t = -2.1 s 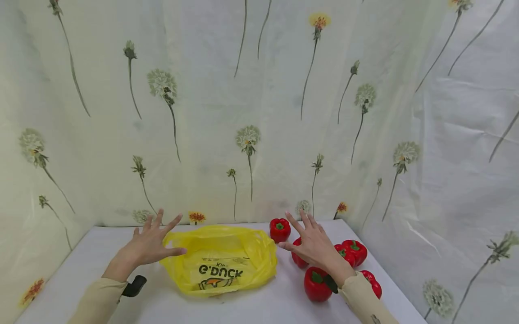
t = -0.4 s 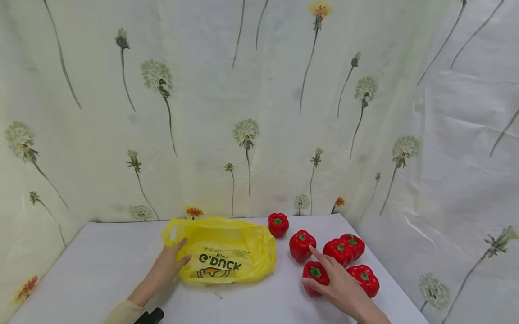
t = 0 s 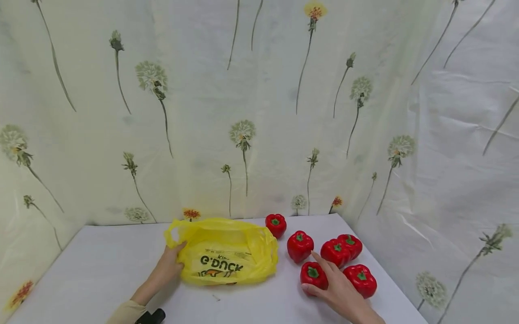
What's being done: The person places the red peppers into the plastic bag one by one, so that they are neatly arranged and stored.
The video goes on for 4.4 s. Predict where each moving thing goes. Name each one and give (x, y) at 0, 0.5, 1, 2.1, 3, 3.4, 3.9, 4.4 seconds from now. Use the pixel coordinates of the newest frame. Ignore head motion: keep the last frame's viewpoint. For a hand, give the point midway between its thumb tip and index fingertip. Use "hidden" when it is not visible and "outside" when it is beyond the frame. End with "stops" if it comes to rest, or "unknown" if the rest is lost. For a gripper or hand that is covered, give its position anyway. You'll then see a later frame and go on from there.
red bell pepper: (314, 278) (314, 278) (314, 277) (310, 278) (309, 276) (305, 267) (298, 251) (277, 238)
right hand: (314, 267) (315, 268) (318, 269) (319, 274) (319, 271) (316, 261) (309, 247) (289, 231)

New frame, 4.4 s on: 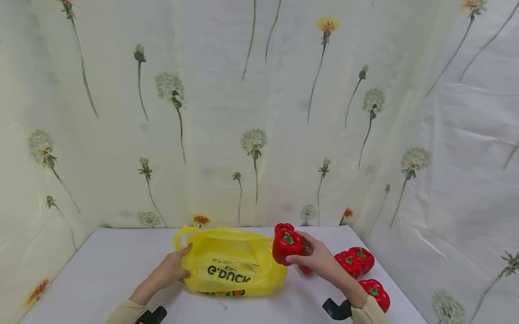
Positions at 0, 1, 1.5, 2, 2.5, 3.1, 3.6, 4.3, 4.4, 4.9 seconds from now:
red bell pepper: (287, 247) (251, 233) (231, 232) (217, 239) (213, 246) (210, 250) stops
right hand: (299, 240) (264, 228) (244, 226) (230, 233) (225, 239) (222, 244) (221, 247) (222, 248) (222, 248) (227, 252)

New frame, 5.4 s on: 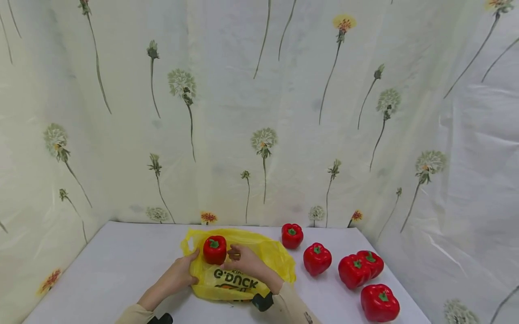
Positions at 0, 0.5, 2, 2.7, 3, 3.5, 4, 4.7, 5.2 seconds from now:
right hand: (237, 252) (245, 255) (306, 248) (319, 241) (323, 240) (327, 238) (331, 242) (327, 250) (325, 255)

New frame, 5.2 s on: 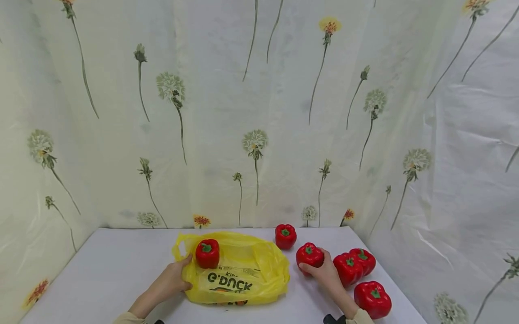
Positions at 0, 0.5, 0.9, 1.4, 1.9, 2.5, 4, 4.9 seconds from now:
red bell pepper: (310, 258) (310, 258) (310, 257) (309, 257) (311, 249) (311, 245) (270, 237) (249, 238)
left hand: (205, 267) (204, 268) (204, 269) (205, 269) (205, 269) (205, 269) (202, 258) (202, 251)
right hand: (319, 254) (318, 254) (319, 251) (319, 250) (321, 243) (322, 239) (280, 232) (260, 231)

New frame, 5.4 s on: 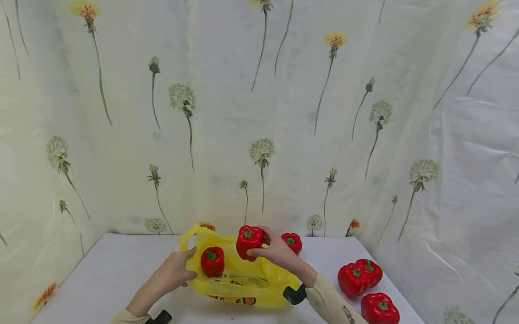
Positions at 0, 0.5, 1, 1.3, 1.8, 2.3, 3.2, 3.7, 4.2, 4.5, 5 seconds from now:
red bell pepper: (250, 243) (243, 251) (239, 256) stops
right hand: (261, 237) (254, 245) (250, 249) (250, 250) (247, 253) (247, 254) (259, 259) (269, 257) (292, 254) (306, 248) (322, 240)

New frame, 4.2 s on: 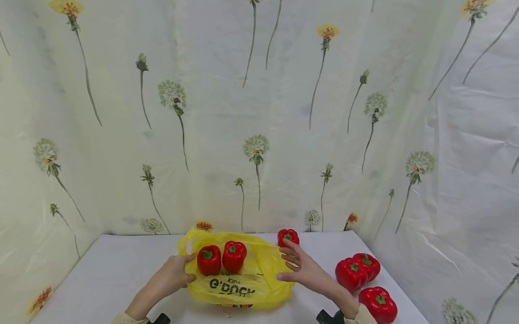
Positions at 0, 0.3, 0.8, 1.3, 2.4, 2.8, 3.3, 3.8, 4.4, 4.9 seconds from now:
right hand: (289, 251) (303, 244) (319, 237) (323, 234) (317, 228) (313, 227) (308, 230) (304, 233) (299, 235) (298, 236)

